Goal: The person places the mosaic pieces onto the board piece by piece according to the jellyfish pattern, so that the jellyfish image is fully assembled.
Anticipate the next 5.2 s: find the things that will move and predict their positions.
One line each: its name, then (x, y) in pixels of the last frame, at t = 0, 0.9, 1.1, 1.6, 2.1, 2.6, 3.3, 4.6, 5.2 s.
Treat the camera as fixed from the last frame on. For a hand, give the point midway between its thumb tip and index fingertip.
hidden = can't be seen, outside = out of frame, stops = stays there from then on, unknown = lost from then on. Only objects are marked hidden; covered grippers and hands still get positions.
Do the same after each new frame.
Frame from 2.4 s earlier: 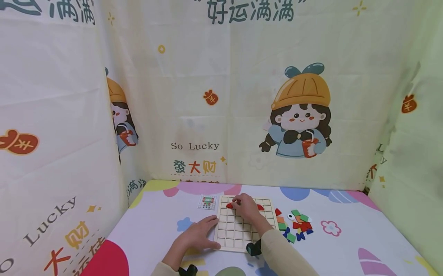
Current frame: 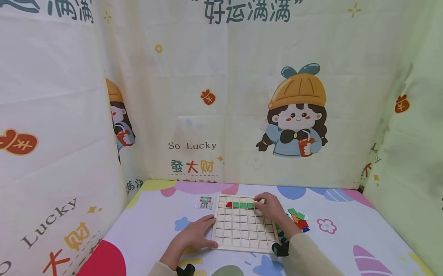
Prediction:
orange square tile: (277, 218) (277, 218) (277, 217) (277, 217) (278, 217) (269, 216) (258, 212) stops
right hand: (254, 204) (278, 218) (278, 220) (277, 219) (278, 219) (269, 219) (259, 217) (285, 218) (286, 219)

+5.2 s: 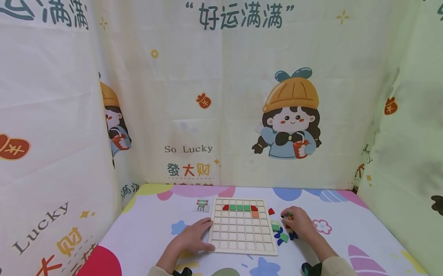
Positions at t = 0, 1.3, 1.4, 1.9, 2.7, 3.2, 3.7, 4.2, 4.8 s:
white eye tile: (284, 218) (277, 216) (276, 216) (264, 215) (260, 214) (261, 215) (255, 213) (247, 214) (247, 214)
right hand: (282, 221) (278, 220) (277, 220) (264, 218) (259, 217) (260, 217) (256, 217) (248, 218) (254, 218)

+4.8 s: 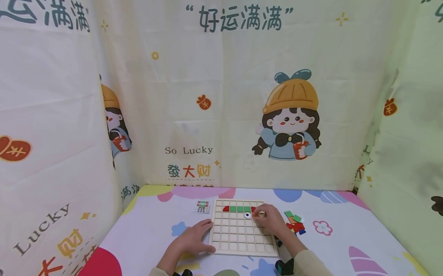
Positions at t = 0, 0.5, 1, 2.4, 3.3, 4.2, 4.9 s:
white eye tile: hidden hidden (309, 222) (282, 216) (259, 214) (253, 214) (253, 215)
right hand: (254, 219) (280, 220) (306, 225) (280, 218) (256, 216) (253, 218) (251, 218)

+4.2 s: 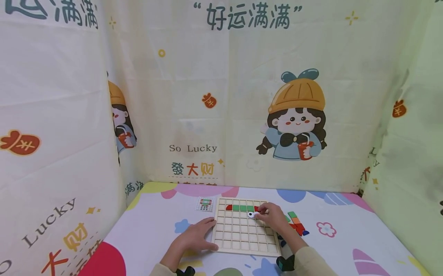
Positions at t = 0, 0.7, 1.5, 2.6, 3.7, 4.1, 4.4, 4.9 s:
white eye tile: (256, 214) (257, 214) (256, 215) (253, 215) (237, 214) stops
right hand: (256, 217) (254, 217) (255, 218) (252, 219) (237, 217) (236, 217) (237, 216) (256, 214)

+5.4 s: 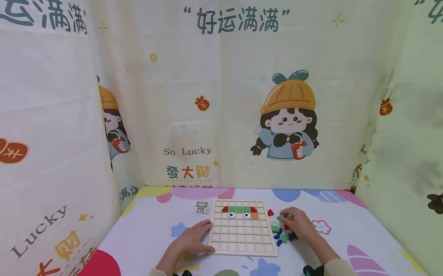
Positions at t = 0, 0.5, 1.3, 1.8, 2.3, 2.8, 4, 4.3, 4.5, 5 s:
orange square tile: (291, 219) (290, 219) (289, 221) (280, 217) (261, 216) (250, 216) (226, 214) (224, 215) stops
right hand: (281, 220) (293, 224) (291, 225) (280, 221) (261, 219) (251, 220) (227, 218) (225, 219) (222, 218) (221, 218)

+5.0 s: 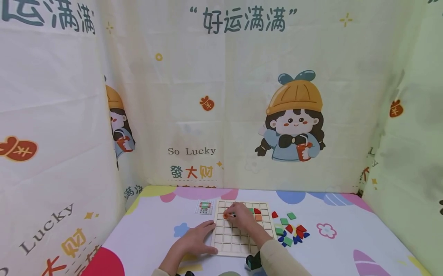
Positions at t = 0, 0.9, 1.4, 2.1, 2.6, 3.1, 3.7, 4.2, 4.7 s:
red quarter-circle tile: (274, 215) (274, 215) (275, 214) (275, 214) (276, 216) (264, 214) (240, 219) (229, 223) (228, 222)
right hand: (224, 219) (240, 216) (267, 216) (274, 221) (277, 219) (265, 218) (240, 225) (228, 228) (228, 227)

